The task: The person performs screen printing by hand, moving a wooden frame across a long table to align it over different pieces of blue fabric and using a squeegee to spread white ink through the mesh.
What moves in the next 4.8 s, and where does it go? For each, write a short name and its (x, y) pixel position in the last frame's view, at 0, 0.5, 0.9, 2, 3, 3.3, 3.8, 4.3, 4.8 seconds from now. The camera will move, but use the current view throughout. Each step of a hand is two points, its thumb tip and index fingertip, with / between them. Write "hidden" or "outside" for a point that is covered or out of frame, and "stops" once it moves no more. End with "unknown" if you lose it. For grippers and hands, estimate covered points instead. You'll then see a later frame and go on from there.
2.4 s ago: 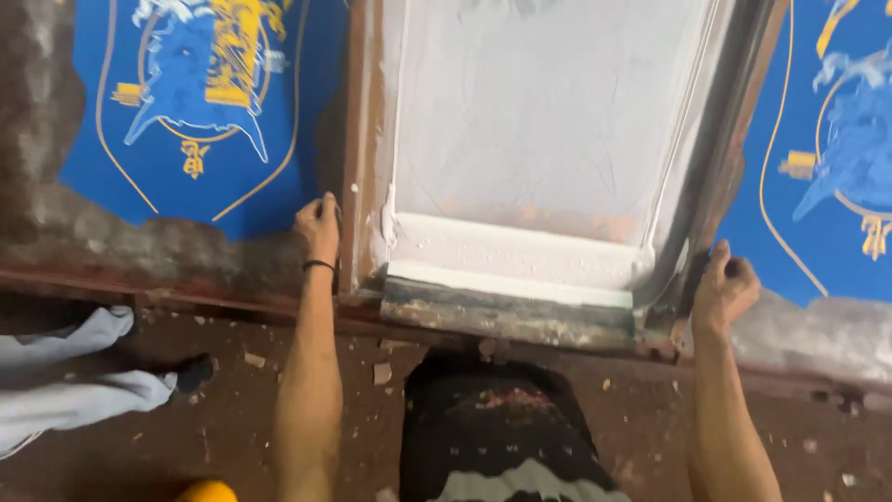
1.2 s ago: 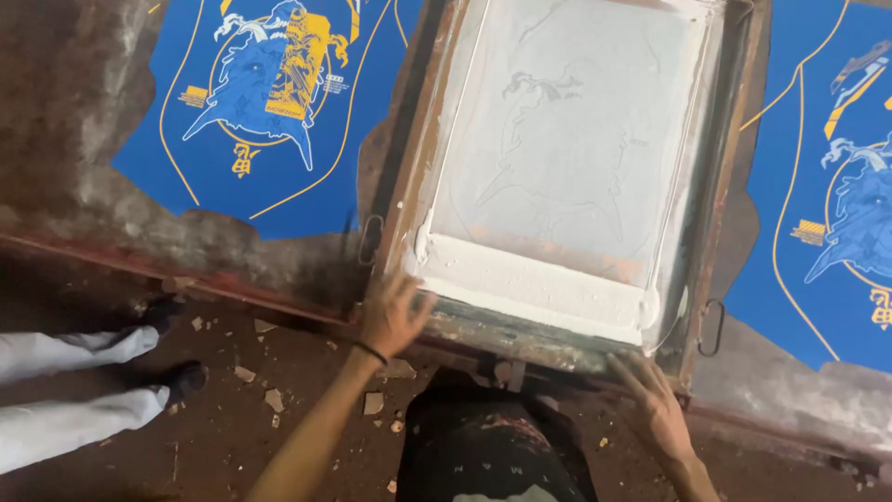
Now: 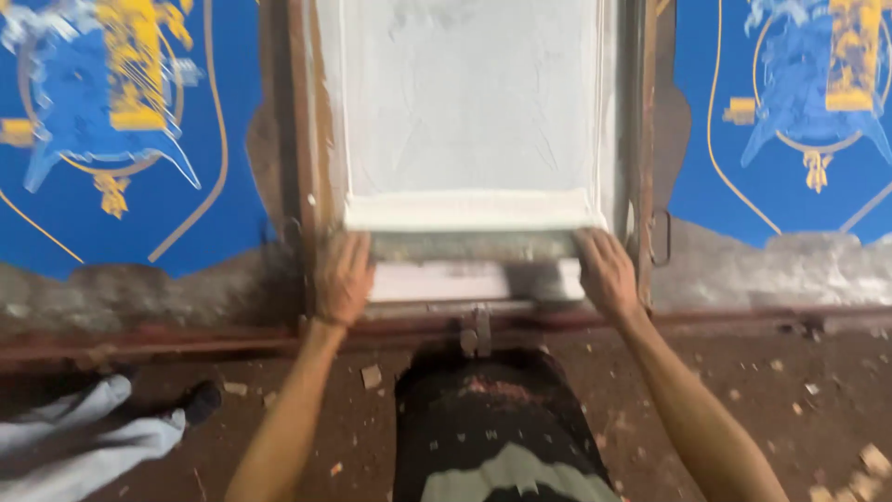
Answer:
long squeegee: (474, 245) (490, 228) (507, 98) (478, 176) outside (491, 54) (498, 222) (488, 298) (459, 303)
left hand: (373, 261)/(365, 232) (390, 247)/(382, 215) (395, 110)/(385, 87) (374, 195)/(366, 163) outside (385, 81)/(372, 63) (395, 241)/(381, 217) (383, 310)/(368, 280) (288, 223)/(268, 222)
right hand: (589, 252)/(574, 232) (608, 233)/(597, 212) (630, 110)/(619, 96) (609, 185)/(594, 164) outside (609, 77)/(602, 64) (619, 229)/(604, 212) (601, 293)/(585, 270) (649, 245)/(664, 228)

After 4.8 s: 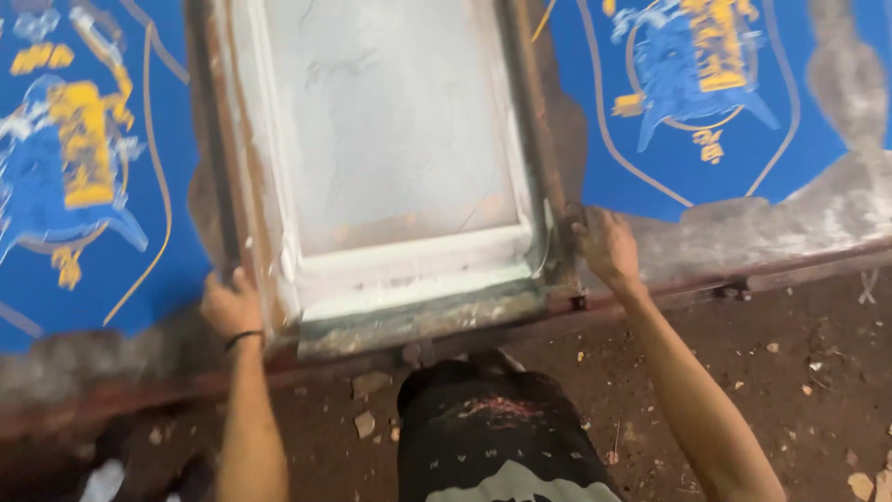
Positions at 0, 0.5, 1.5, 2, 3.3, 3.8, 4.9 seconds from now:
wooden screen printing frame: (387, 119) (379, 108) (376, 108) (394, 89) (387, 101) stops
long squeegee: (421, 323) (421, 323) (421, 323) (421, 323) (410, 258) (414, 257) outside
left hand: (244, 269)/(225, 272) (193, 253)/(203, 266) (200, 236)/(212, 254) (231, 232)/(235, 245) (329, 283)/(313, 277) (334, 289)/(316, 264) (280, 10)/outside
right hand: (573, 229)/(583, 212) (570, 202)/(572, 224) (568, 176)/(570, 191) (577, 188)/(584, 200) (520, 236)/(514, 229) (524, 243)/(510, 223) outside

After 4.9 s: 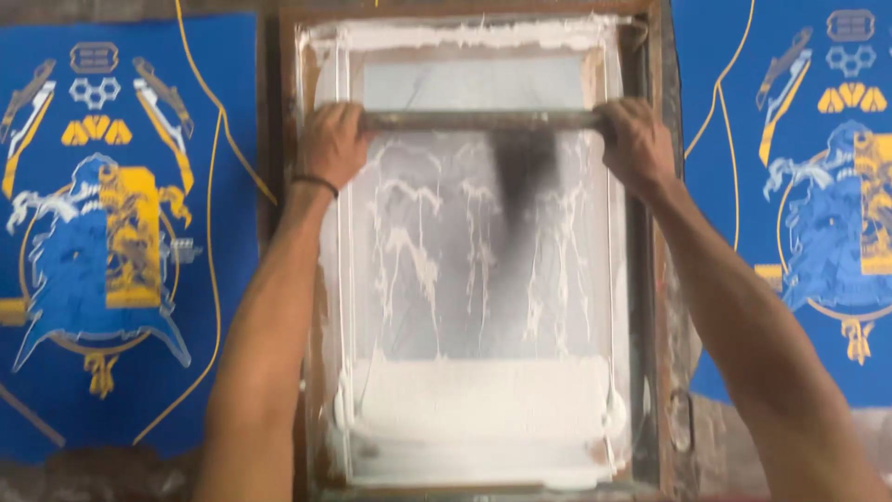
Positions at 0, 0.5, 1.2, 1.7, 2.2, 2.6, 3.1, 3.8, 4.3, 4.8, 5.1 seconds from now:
wooden screen printing frame: (477, 244) (477, 244) (477, 244) (477, 244) (477, 244) (477, 244) (477, 244) (477, 244) (461, 266) (453, 248) (448, 275)
long squeegee: (481, 121) (484, 111) (478, 415) (479, 73) (492, 174) (482, 367) (483, 469) outside stops
left hand: (369, 136)/(358, 122) (368, 120)/(360, 107) (359, 417)/(346, 401) (377, 91)/(362, 78) (376, 181)/(364, 171) (354, 380)/(348, 356) (361, 483)/(346, 465) outside/(316, 485) (248, 386)/(246, 394) (227, 388)/(231, 397) (219, 390)/(227, 400)
right hand: (601, 128)/(597, 119) (597, 116)/(597, 114) (613, 406)/(592, 385) (591, 83)/(593, 77) (615, 177)/(613, 174) (615, 374)/(604, 361) (624, 483)/(607, 468) outside (671, 409)/(670, 411) (695, 383)/(690, 399) (694, 360)/(681, 377)

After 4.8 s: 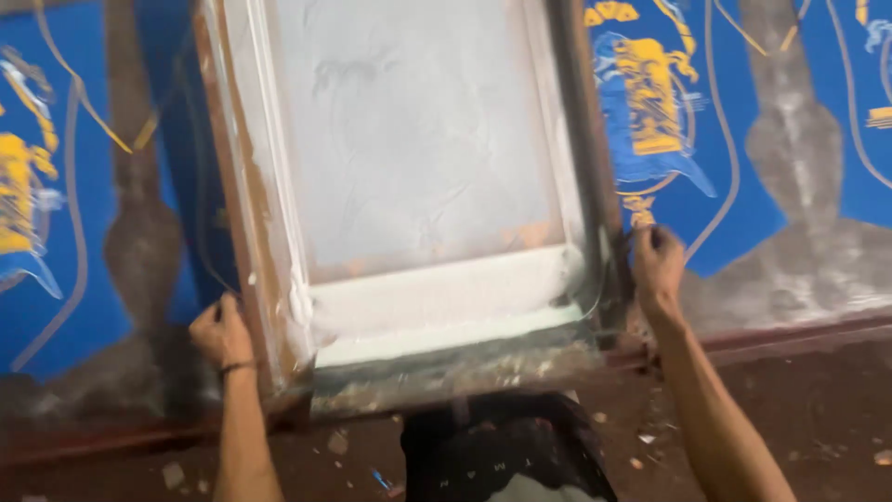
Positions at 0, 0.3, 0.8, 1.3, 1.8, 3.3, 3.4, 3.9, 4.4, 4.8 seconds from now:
wooden screen printing frame: (415, 125) (414, 157) (437, 149) (428, 153) (419, 141) stops
long squeegee: (457, 374) (457, 374) (457, 374) (457, 374) (458, 359) (451, 299) (445, 264) (454, 282) outside (410, 25)
left hand: (228, 291)/(232, 304) (220, 290)/(229, 305) (237, 285)/(246, 298) (244, 299)/(248, 311) (329, 347)/(318, 341) (352, 328)/(332, 319) (347, 301)/(327, 284) (351, 304)/(332, 284) (309, 0)/outside (315, 45)/(301, 34)
right hand: (640, 221)/(641, 241) (638, 205)/(631, 225) (634, 249)/(628, 266) (616, 262)/(620, 270) (567, 356)/(566, 318) (566, 282)/(552, 273) (561, 252)/(546, 243) (571, 269)/(556, 254) outside (521, 16)/(518, 13)

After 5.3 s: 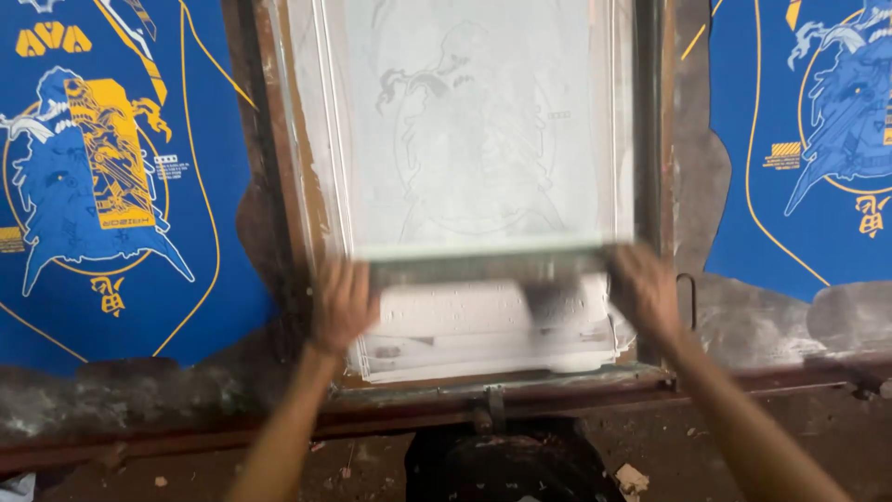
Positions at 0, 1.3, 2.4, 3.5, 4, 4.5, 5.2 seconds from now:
wooden screen printing frame: (477, 137) (477, 137) (477, 137) (503, 178) (521, 195) (422, 192) (405, 119)
long squeegee: (488, 265) (477, 96) (484, 357) (463, 366) stops
left hand: (380, 280)/(366, 261) (370, 94)/(355, 82) (372, 427)/(355, 409) (319, 310)/(281, 305) (325, 285)/(324, 296) (233, 324)/(238, 335) (315, 248)/(318, 257)
right hand: (621, 266)/(602, 251) (596, 85)/(594, 79) (615, 389)/(594, 378) (540, 292)/(549, 266) (597, 263)/(609, 264) (673, 304)/(669, 325) (667, 259)/(661, 265)

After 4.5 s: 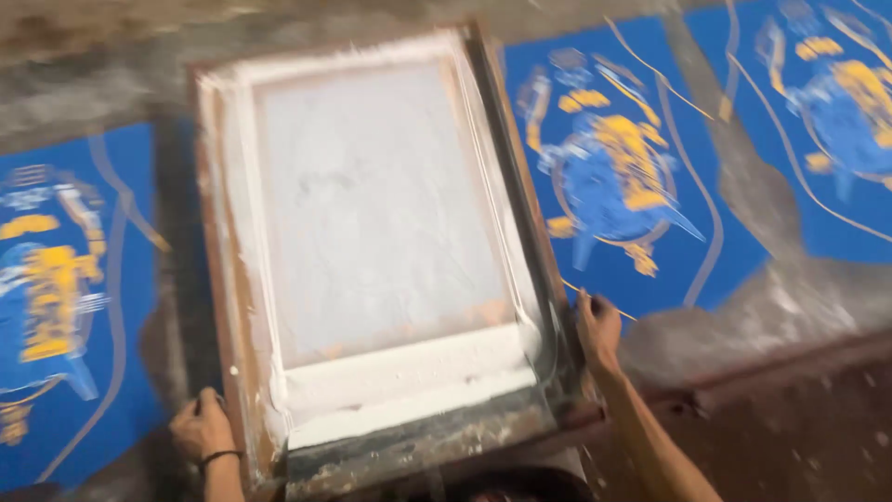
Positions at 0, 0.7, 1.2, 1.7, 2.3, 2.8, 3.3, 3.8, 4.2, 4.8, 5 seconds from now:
wooden screen printing frame: (383, 230) (359, 180) (339, 195) (336, 189) (411, 217) (399, 215) stops
long squeegee: (421, 449) (421, 449) (421, 449) (421, 449) (421, 449) (434, 416) (445, 384) (406, 335) (429, 386) (435, 368) (421, 242)
left hand: (208, 383)/(211, 395) (284, 297)/(287, 307) unknown
right hand: (583, 291)/(584, 308) (572, 260)/(570, 266) (540, 266)/(544, 276) (542, 260)/(547, 267) (574, 288)/(586, 286) (530, 398)/(517, 372) (548, 341)/(549, 336) (511, 301)/(500, 287) (526, 352)/(513, 338) (543, 350)/(529, 336) (527, 242)/(515, 232)

